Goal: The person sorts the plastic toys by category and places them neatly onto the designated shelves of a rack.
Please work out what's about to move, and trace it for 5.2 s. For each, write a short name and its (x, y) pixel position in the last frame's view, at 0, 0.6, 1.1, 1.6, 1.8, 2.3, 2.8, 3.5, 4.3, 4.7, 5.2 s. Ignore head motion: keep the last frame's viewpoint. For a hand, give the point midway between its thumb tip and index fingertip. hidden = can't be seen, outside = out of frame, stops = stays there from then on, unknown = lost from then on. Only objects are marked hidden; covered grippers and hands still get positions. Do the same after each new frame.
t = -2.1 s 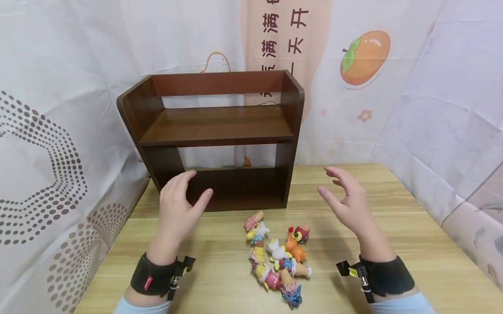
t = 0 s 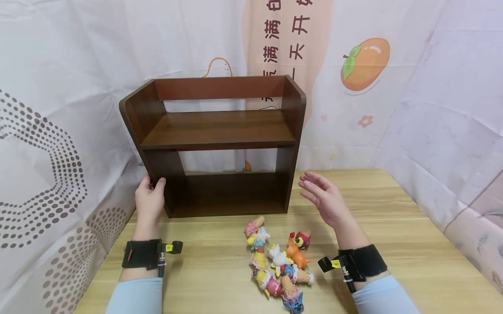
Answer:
brown wooden shelf rack: (220, 145) (219, 145) (220, 145) (220, 144) (219, 144) (220, 145) (227, 146) (243, 146) (267, 144) stops
left hand: (162, 175) (164, 174) (162, 175) (163, 177) (164, 178) (163, 177) (168, 175) (184, 177) (206, 180) stops
right hand: (310, 178) (293, 169) (290, 171) (290, 171) (290, 171) (290, 170) (296, 173) (312, 174) (334, 174) stops

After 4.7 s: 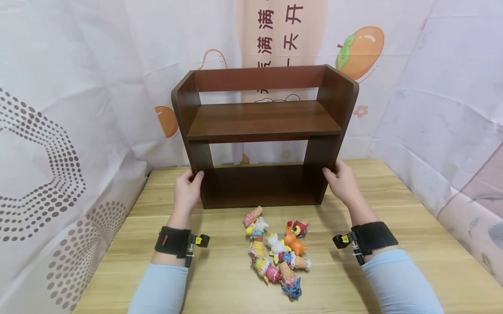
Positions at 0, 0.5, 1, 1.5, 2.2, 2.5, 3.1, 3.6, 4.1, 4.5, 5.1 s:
left hand: (205, 170) (205, 171) (201, 169) (197, 170) (203, 175) (216, 185) (234, 203) (249, 218) (262, 234) (268, 242) (273, 259)
right hand: (331, 165) (330, 165) (333, 161) (340, 161) (333, 171) (326, 177) (317, 190) (312, 197) (316, 187) (333, 174) (339, 165)

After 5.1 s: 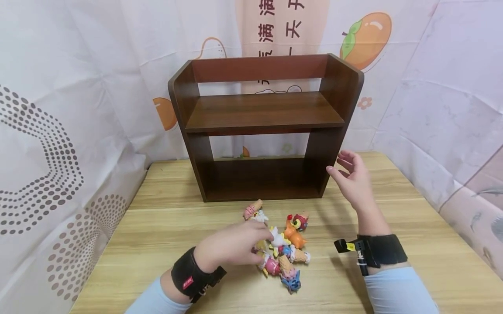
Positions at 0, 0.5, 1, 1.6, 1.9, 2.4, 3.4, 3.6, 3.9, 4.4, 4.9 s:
pink bear ice cream cone toy: (270, 264) (270, 264) (270, 264) (270, 265) (267, 264) (260, 236) (237, 184) (234, 183) (232, 183) (231, 180) (230, 180)
left hand: (272, 253) (272, 260) (269, 269) (265, 271) (266, 270) (267, 244) (241, 184) (238, 181) (242, 184) (240, 182) (237, 180)
right hand: (341, 159) (331, 156) stops

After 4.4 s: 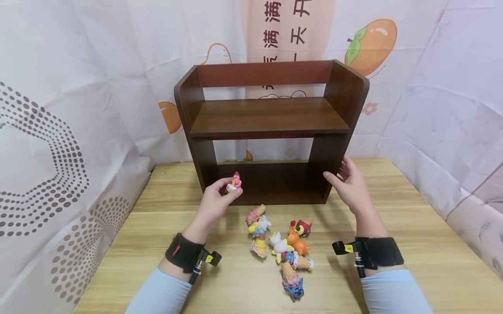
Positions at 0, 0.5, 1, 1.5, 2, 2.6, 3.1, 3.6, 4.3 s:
pink bear ice cream cone toy: (234, 185) (233, 185) (234, 186) (232, 187) (232, 184) (233, 180) (236, 178) (234, 174) (231, 178)
left hand: (243, 186) (240, 185) (240, 186) (239, 186) (239, 180) (241, 179) (242, 179) (240, 175) (234, 179)

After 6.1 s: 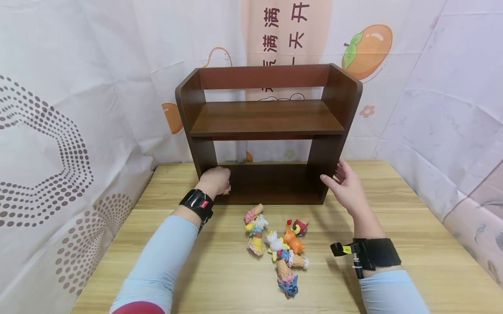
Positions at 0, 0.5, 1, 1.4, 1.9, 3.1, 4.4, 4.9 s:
left hand: (230, 185) (231, 182) (231, 174) (230, 176) (237, 191) (263, 234) (264, 250) (265, 253)

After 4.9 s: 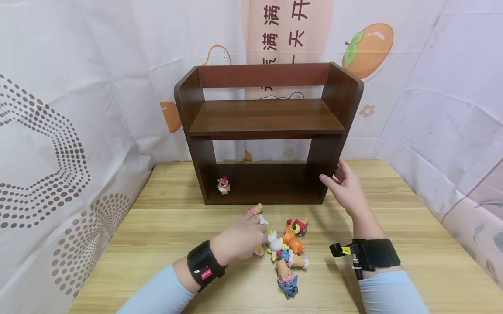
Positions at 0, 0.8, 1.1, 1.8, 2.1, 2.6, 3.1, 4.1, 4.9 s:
yellow bear ice cream cone toy: (259, 249) (260, 251) (260, 250) (255, 235) (251, 228) (251, 216) (249, 207) (237, 192) (237, 182)
left hand: (265, 253) (264, 255) (264, 255) (260, 242) (259, 232) (260, 220) (256, 210) (244, 193) (245, 180)

